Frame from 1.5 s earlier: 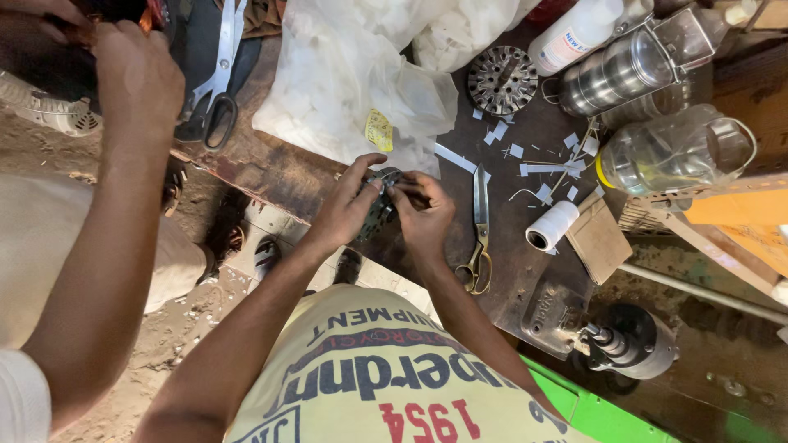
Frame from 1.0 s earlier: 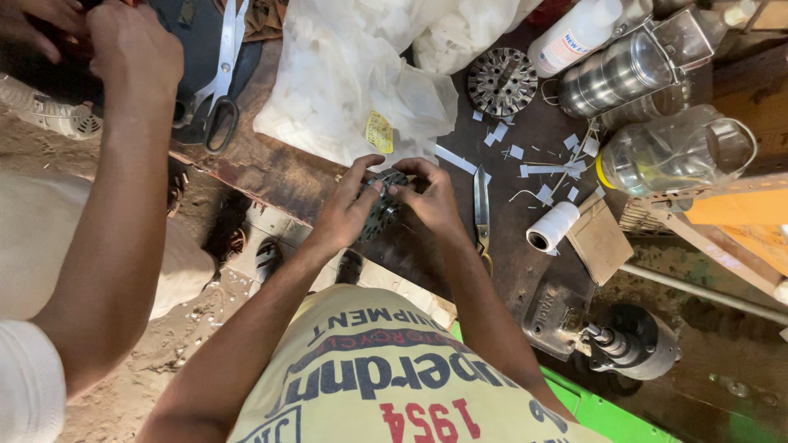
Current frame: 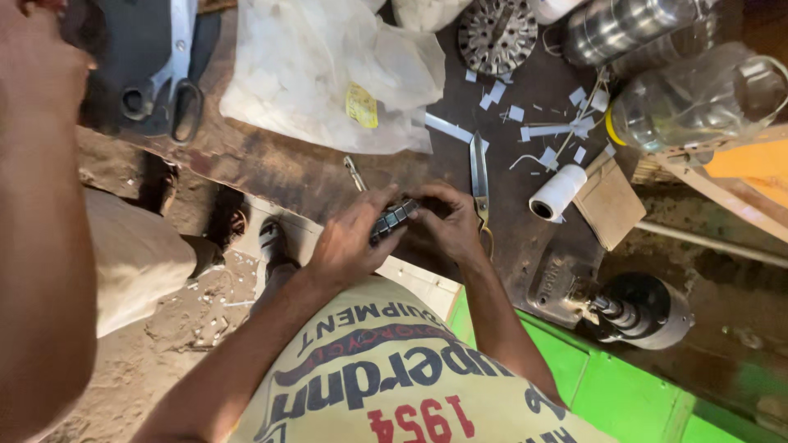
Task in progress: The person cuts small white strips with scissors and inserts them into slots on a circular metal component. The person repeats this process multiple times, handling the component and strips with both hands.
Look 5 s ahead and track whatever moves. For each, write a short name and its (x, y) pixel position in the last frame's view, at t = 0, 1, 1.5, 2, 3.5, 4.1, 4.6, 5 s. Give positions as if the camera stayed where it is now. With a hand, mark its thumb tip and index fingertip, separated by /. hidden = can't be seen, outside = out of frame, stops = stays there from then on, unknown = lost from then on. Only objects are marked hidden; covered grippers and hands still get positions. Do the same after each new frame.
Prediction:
round slotted metal stator core: (392, 221) (402, 227) (369, 185) (359, 189) (372, 216) stops
brass-handled scissors: (480, 201) (480, 201) (480, 201) (480, 201) (480, 201) (478, 200) (448, 231) (439, 231)
small white paper strip: hidden hidden hidden hidden (407, 132) (385, 134) (386, 122) (385, 132)
left hand: (399, 229)/(391, 185) (400, 255)/(409, 240) (372, 185)/(352, 142) (360, 182)/(338, 146) (399, 153)/(401, 131) (388, 135)/(392, 115) (378, 119)/(381, 102) (378, 134)/(389, 112)
right hand: (411, 213)/(413, 194) (420, 251)/(425, 235) (400, 162)/(398, 144) (357, 65)/(365, 50) (419, 143)/(421, 136) (469, 243)/(481, 225) (512, 272)/(459, 287) (507, 260)/(451, 277)

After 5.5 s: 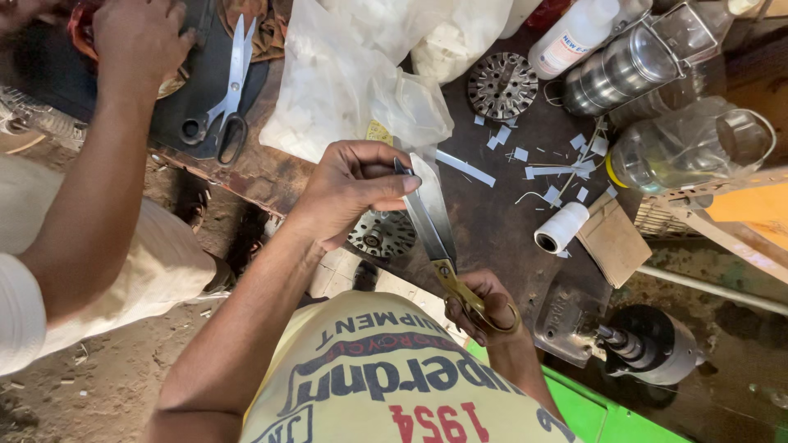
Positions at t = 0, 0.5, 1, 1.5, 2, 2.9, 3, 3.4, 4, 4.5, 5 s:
round slotted metal stator core: (380, 230) (380, 230) (380, 230) (380, 230) (380, 230) (380, 230) (380, 230) (380, 230) (405, 221) (407, 224) (400, 222)
brass-handled scissors: (442, 261) (442, 258) (443, 257) (452, 246) (466, 245) (490, 207) stops
small white paper strip: (408, 174) (410, 171) (420, 174) (422, 175) (393, 135) (432, 221) (435, 223) (436, 218) (410, 219) (413, 212) hidden
left hand: (411, 183)/(410, 169) (415, 178)/(413, 165) (425, 180)/(424, 167) (422, 169)/(421, 160) (396, 143)/(400, 124) (430, 226)/(437, 204) (435, 228)/(437, 214) (412, 217)/(413, 183) (391, 215)/(399, 200) (391, 210)/(405, 201) (398, 210)/(400, 190)
right hand: (506, 300)/(455, 313) (494, 299)/(458, 309) (475, 310)/(467, 310) (477, 296)/(473, 299) (516, 291)/(476, 302) (453, 253)/(452, 230) (440, 234)/(447, 214) (438, 228)/(442, 218) (411, 234)/(414, 221) (418, 215)/(418, 217) (412, 212)/(414, 212)

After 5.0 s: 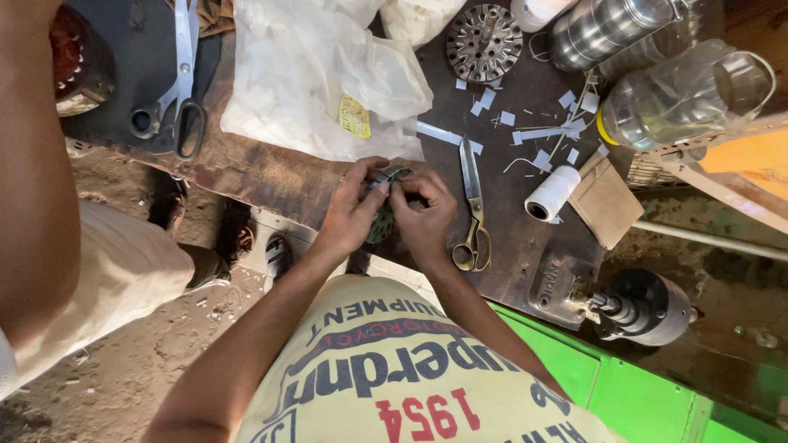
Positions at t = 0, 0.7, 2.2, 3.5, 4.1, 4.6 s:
small white paper strip: hidden hidden hidden (413, 107) (395, 147) (390, 130)
left hand: (383, 187)/(384, 165) (385, 190)/(384, 166) (390, 183)/(396, 167) (338, 168)/(332, 149) (388, 150)/(396, 129) (381, 118)/(384, 108)
right hand: (398, 188)/(400, 188) (397, 191)/(418, 168) (369, 77)/(362, 65) (416, 121)/(428, 96) (469, 227)/(475, 209) (497, 248)/(483, 256)

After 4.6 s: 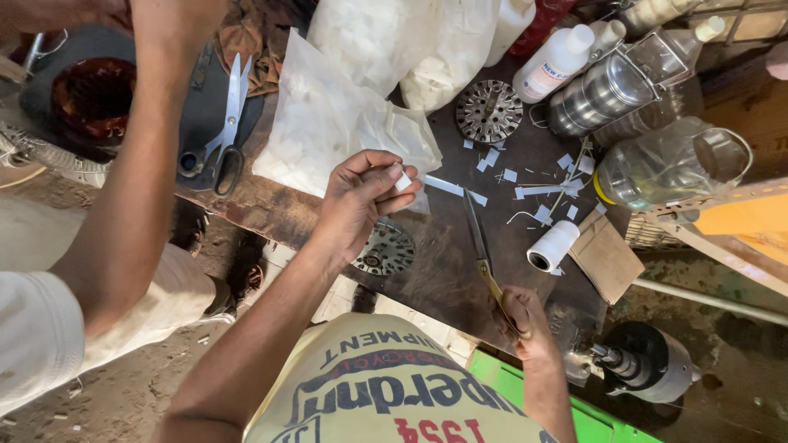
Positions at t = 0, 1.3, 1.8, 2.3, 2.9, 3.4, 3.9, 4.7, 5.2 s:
brass-handled scissors: (483, 262) (436, 286) (436, 279) (464, 269) (440, 279) (439, 279) (439, 277) (480, 253) (480, 253)
small white paper strip: (403, 181) (406, 192) (411, 193) (382, 164) (408, 192) (408, 194) (411, 196) (430, 269) (405, 249)
left hand: (395, 170)/(398, 161) (413, 201)/(412, 186) (416, 199)/(417, 189) (385, 168)/(386, 153) (408, 202)/(413, 180) (413, 201)/(413, 186) (415, 202)/(413, 187) (423, 265)/(432, 254) (366, 230)/(372, 212)
right hand: (501, 298)/(487, 306) (495, 312)/(458, 327) (459, 327)/(462, 326) (512, 308)/(474, 320) (505, 309)/(460, 331) (495, 318)/(460, 332) (460, 329)/(460, 330) (442, 269)/(441, 244) (407, 264)/(411, 251)

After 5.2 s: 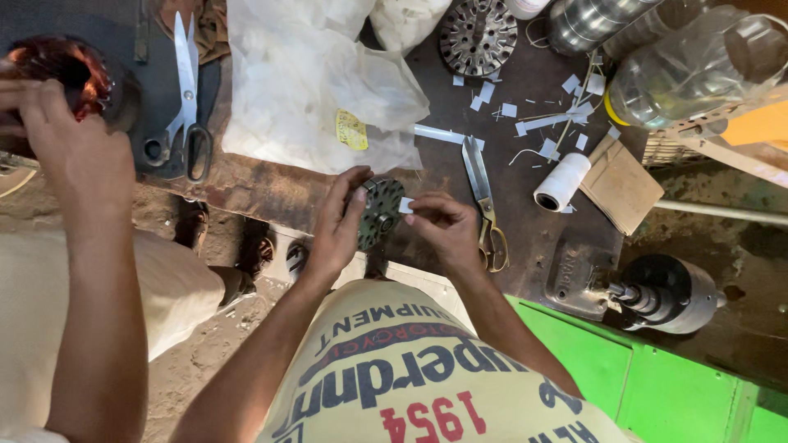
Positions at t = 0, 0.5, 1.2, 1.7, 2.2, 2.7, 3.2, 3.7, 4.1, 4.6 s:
round slotted metal stator core: (379, 212) (382, 205) (381, 208) (383, 206) (386, 196) (385, 206) (372, 212) stops
small white paper strip: (406, 206) (397, 191) (398, 186) hidden hidden hidden hidden hidden hidden hidden
small white paper strip: hidden hidden hidden hidden hidden hidden hidden (395, 155) (405, 174) (399, 144)
left hand: (362, 192)/(366, 171) (368, 197)/(386, 183) (377, 197)/(383, 164) (377, 201)/(381, 164) (394, 187)/(381, 163) (387, 187)/(388, 169) (336, 187)/(350, 169) (378, 183)/(373, 152) (401, 175)/(405, 153) (399, 142)/(385, 143)
right hand: (410, 220)/(413, 207) (400, 195)/(401, 198) (401, 198)/(402, 191) (412, 170)/(421, 153) (372, 93)/(369, 75) (394, 103)/(381, 88) (384, 108)/(377, 100) (403, 161)/(413, 139) (474, 209)/(476, 189) (497, 245)/(506, 238)

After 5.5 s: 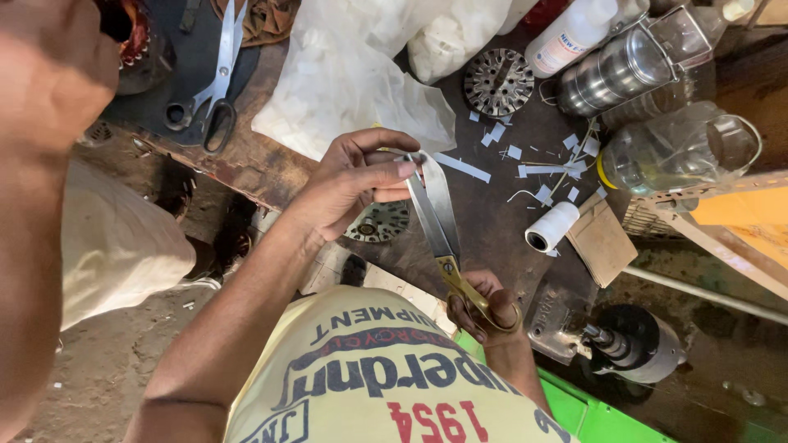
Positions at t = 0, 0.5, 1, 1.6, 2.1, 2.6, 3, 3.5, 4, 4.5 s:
round slotted metal stator core: (377, 217) (377, 217) (377, 217) (377, 217) (377, 217) (396, 211) stops
brass-handled scissors: (446, 257) (443, 257) (443, 256) (487, 239) (485, 225) stops
small white paper strip: (410, 162) (413, 166) (416, 166) (401, 200) (436, 225) (401, 200) (407, 197) (410, 196) hidden hidden
left hand: (408, 170)/(416, 150) (418, 175)/(417, 162) (421, 173)/(422, 159) (405, 199)/(401, 199) (396, 209)/(408, 176) (386, 201)/(399, 187) (387, 200)/(398, 176) (397, 201)/(401, 172) (392, 202)/(396, 174) (391, 197)/(389, 181)
right hand: (515, 295)/(456, 307) (510, 299)/(458, 310) (468, 310)/(461, 308) (478, 279)/(488, 276) (438, 228)/(443, 214) (404, 214)/(408, 203) (411, 200)/(413, 202) (411, 208)/(415, 199) (409, 202)/(420, 184) (408, 121)/(403, 101)

